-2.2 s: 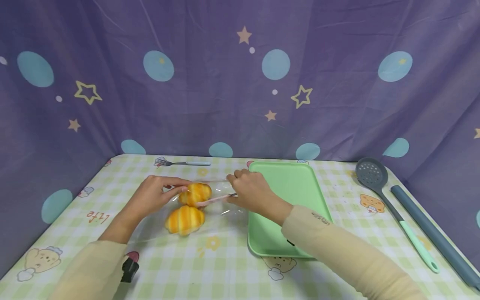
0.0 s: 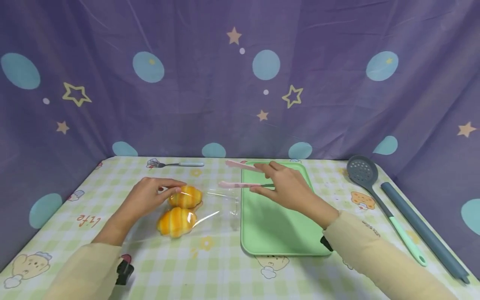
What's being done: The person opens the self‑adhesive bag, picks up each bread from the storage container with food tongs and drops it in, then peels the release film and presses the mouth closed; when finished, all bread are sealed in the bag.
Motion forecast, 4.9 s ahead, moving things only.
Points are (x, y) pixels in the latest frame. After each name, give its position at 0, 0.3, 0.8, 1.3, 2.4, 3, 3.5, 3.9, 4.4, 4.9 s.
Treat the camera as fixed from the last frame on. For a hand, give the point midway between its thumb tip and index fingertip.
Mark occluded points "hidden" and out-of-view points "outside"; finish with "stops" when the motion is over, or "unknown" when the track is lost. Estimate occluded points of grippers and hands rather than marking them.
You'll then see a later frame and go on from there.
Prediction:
pink food tongs: (251, 177) (266, 174) (296, 170) (324, 175) (354, 209) (349, 210) (348, 210) (349, 216) stops
right hand: (247, 179) (262, 176) (290, 176) (317, 180) (344, 209) (338, 211) (338, 203) (321, 193) (273, 190) (237, 200)

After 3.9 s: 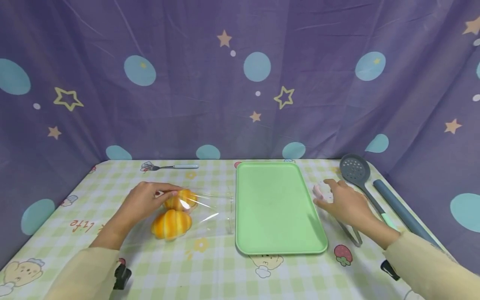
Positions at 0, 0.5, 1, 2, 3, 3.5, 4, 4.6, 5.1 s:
left hand: (175, 192) (174, 190) (173, 190) (172, 192) (179, 197) (196, 179) (213, 188) (215, 192) (216, 194)
right hand: (313, 192) (266, 190) (231, 201) (208, 224) (204, 236) (204, 242) stops

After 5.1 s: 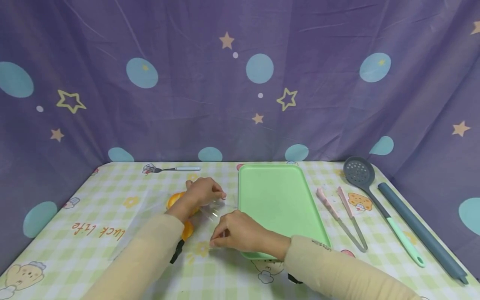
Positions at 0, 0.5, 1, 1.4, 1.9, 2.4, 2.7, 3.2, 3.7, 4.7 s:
clear self-adhesive plastic bag: (191, 218) (190, 217) (190, 215) (195, 208) (203, 199) (201, 191) (198, 194) stops
striped yellow bread roll: (177, 201) (189, 206) (186, 203) (184, 198) (184, 199) (182, 200) (179, 202) (180, 208) (180, 208) (174, 209)
striped yellow bread roll: (187, 230) (184, 229) (182, 228) (189, 224) (204, 216) (214, 202) (212, 201) stops
thin translucent release film strip: hidden hidden hidden hidden (220, 158) (205, 147) (197, 158) (195, 156) (196, 156) (192, 156)
left hand: (219, 197) (211, 184) (204, 177) (199, 166) (185, 156) (162, 160) (154, 164) (152, 170) (157, 171) (148, 168)
right hand: (206, 246) (209, 236) (215, 226) (222, 218) (229, 196) (230, 177) (231, 172) (229, 166) (228, 167) (227, 171)

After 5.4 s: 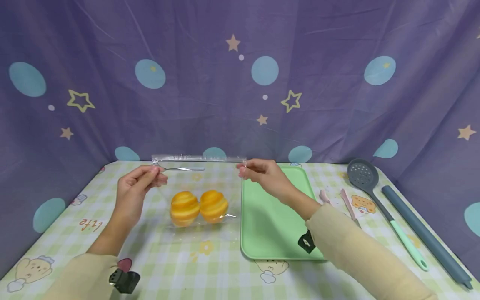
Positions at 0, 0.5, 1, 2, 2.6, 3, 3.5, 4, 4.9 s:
thin translucent release film strip: (199, 158) (194, 158) (219, 161) (224, 164) (226, 165) (226, 164) (179, 162) (197, 150) (232, 143)
left hand: (155, 169) (155, 168) (156, 170) (162, 168) (164, 168) (164, 168) (160, 167) (156, 162) (153, 159)
right hand: (233, 169) (202, 156) (158, 163) (159, 165) (163, 163) (164, 161) (179, 146) (200, 140) (246, 133)

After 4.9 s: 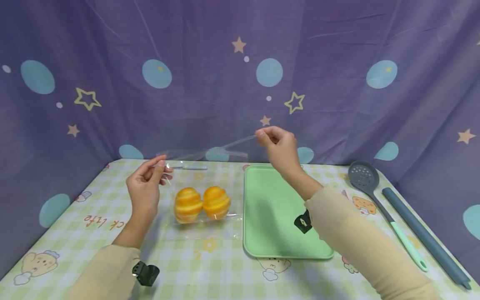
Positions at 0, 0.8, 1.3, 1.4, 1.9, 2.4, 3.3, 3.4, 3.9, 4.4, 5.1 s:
thin translucent release film strip: (236, 142) (260, 142) (277, 143) (280, 144) (308, 156) (279, 169) (234, 247) (233, 248) (233, 251) (228, 268) (229, 265)
right hand: (250, 133) (284, 134) (307, 134) (312, 134) (325, 136) (290, 151) (231, 210) (231, 208) (225, 229) (225, 262) (221, 258)

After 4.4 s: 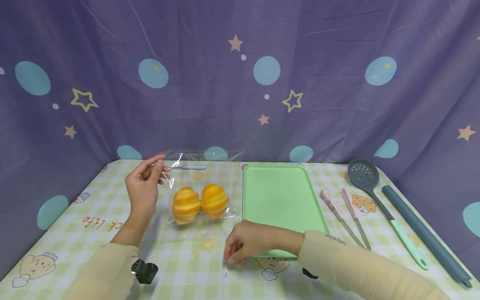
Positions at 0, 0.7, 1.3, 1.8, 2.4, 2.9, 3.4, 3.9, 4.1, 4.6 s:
right hand: (223, 263) (220, 259) (218, 218) (237, 159) (227, 159) (232, 162) stops

